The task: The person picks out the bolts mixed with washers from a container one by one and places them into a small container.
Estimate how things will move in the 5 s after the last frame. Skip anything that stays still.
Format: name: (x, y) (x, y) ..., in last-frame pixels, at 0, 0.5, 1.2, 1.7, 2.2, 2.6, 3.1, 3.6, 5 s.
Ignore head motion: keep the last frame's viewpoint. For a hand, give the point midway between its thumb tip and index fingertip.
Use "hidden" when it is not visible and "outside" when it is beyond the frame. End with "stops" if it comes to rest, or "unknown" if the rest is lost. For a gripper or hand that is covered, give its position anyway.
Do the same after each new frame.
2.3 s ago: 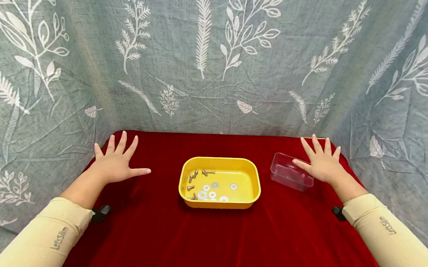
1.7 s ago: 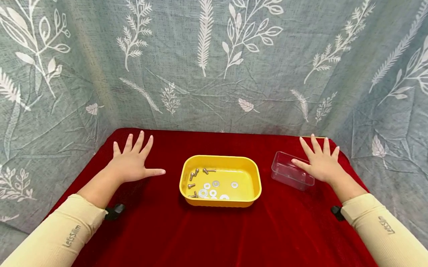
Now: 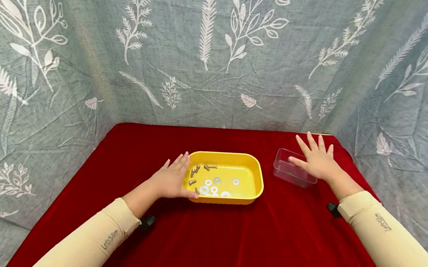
right hand: (282, 146) (263, 138) (229, 143) (203, 162) (192, 179) (192, 186) (189, 190) stops

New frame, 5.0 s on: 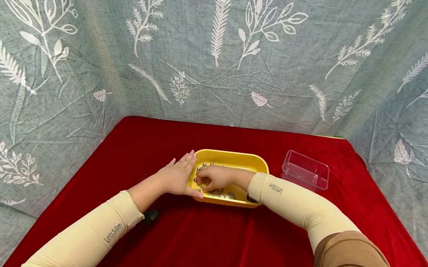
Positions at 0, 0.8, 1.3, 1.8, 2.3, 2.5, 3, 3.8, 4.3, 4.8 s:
thin silver bolt: (200, 185) (203, 172) (207, 165) (213, 154) (232, 145) (241, 141) (269, 139) (299, 146) (301, 158) (301, 159)
right hand: (194, 187) (197, 172) (199, 164) (205, 154) (224, 146) (233, 143) (259, 141) (287, 147) (290, 157) (290, 160)

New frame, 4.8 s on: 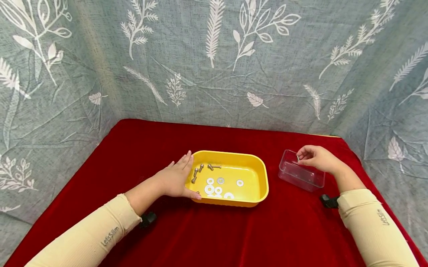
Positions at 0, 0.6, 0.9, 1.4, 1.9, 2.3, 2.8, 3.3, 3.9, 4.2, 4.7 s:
thin silver bolt: (298, 158) (285, 172) (285, 172) (285, 172) (285, 172) hidden hidden hidden hidden hidden hidden
right hand: (287, 159) (286, 159) (286, 157) (282, 151) (263, 141) (244, 137) (229, 139) (217, 145) (210, 156) (208, 161) (205, 166)

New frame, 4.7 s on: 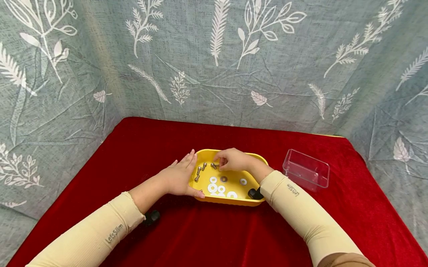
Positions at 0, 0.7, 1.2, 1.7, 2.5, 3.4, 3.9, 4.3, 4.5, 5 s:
thick silver bolt: (214, 165) (214, 165) (217, 167) (218, 170) (216, 160) (228, 143) (240, 139) (255, 136) (266, 134) (287, 133)
right hand: (208, 165) (206, 167) (208, 169) (210, 171) (208, 161) (220, 145) (232, 141) (246, 138) (256, 136) (275, 134)

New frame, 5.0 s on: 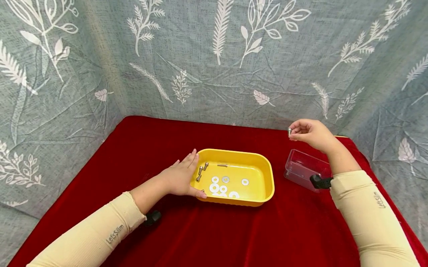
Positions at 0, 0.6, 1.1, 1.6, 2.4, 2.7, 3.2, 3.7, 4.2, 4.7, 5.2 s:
thick silver bolt: (290, 133) (305, 140) (307, 146) (301, 152) hidden hidden hidden hidden (320, 177) stops
right hand: (278, 134) (293, 141) (295, 147) (294, 148) (286, 139) (274, 136) (250, 137) (234, 143) (224, 151) (219, 165) (219, 168)

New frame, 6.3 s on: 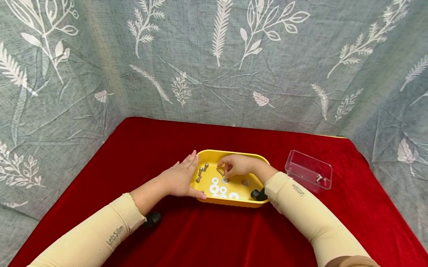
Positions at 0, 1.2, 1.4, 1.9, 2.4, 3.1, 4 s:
thin silver bolt: (220, 172) (221, 173) (221, 171) (221, 164) (228, 155) (259, 141) (301, 149)
right hand: (213, 172) (213, 173) (213, 171) (213, 164) (219, 156) (249, 143) (290, 149)

